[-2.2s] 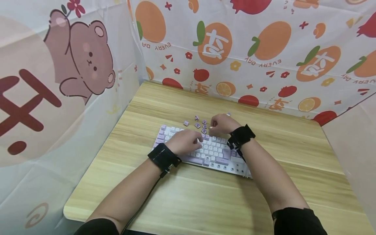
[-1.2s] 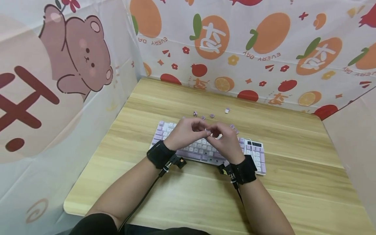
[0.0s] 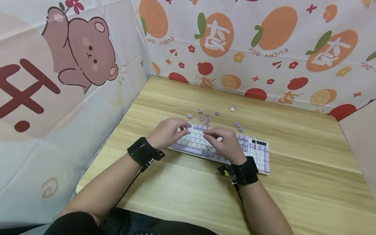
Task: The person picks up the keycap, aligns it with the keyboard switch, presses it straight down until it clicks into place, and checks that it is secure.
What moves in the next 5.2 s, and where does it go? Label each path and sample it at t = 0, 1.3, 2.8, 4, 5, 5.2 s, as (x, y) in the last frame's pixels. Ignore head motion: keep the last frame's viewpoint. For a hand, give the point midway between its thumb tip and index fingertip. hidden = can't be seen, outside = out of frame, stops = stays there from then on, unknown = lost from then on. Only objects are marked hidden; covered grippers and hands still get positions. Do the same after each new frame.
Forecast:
white keycap: (186, 128) (173, 143) hidden hidden hidden hidden
left hand: (181, 131) (165, 143) (161, 148) (165, 153) stops
right hand: (193, 136) (192, 139) (189, 141) (223, 112) (220, 117) (218, 117)

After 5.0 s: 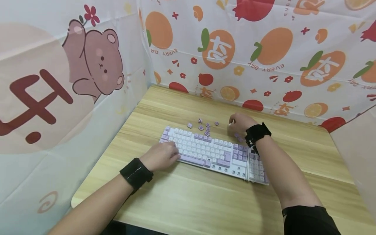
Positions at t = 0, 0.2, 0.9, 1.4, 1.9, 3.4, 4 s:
white keycap: (230, 123) (229, 123) (212, 142) (213, 147) (213, 146) (213, 153) (210, 156)
left hand: (168, 158) (169, 158) (198, 143) (204, 146) (204, 148) (199, 149) (197, 158)
right hand: (220, 126) (219, 126) (204, 144) (204, 147) (204, 148) (202, 156) (201, 160)

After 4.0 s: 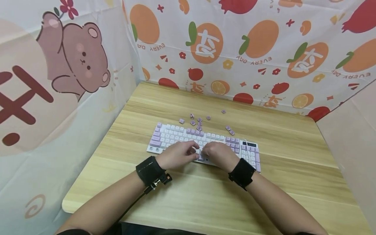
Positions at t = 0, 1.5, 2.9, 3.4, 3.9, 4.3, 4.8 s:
right hand: (193, 156) (195, 155) (194, 157) (197, 155) (219, 127) (217, 130) (214, 126)

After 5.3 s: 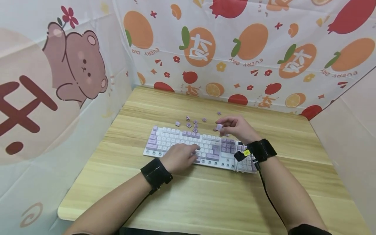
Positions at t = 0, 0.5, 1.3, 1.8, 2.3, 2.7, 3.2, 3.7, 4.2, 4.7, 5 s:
purple keycap: (219, 127) (216, 138) (210, 145) (212, 150) (216, 156) (217, 161) stops
left hand: (189, 154) (193, 142) (201, 145) (202, 151) (204, 157) (196, 155) (192, 158) stops
right hand: (209, 127) (206, 138) (199, 135) (202, 152) (206, 157) (206, 165) stops

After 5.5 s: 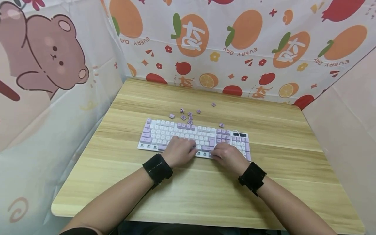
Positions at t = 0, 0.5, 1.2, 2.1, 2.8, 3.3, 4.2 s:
right hand: (201, 157) (203, 157) (204, 156) (202, 158) (207, 143) (211, 125) (209, 124)

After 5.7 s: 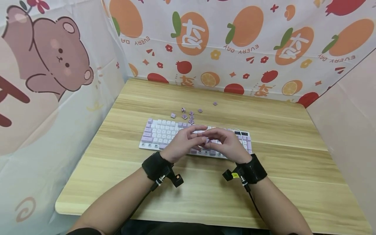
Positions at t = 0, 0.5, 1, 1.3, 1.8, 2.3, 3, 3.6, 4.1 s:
purple keycap: (206, 140) (207, 143) (208, 150) stops
left hand: (197, 135) (198, 140) (189, 143) stops
right hand: (194, 140) (196, 146) (199, 151) (197, 153) (197, 153) (197, 151) (197, 152) (198, 154) (198, 122)

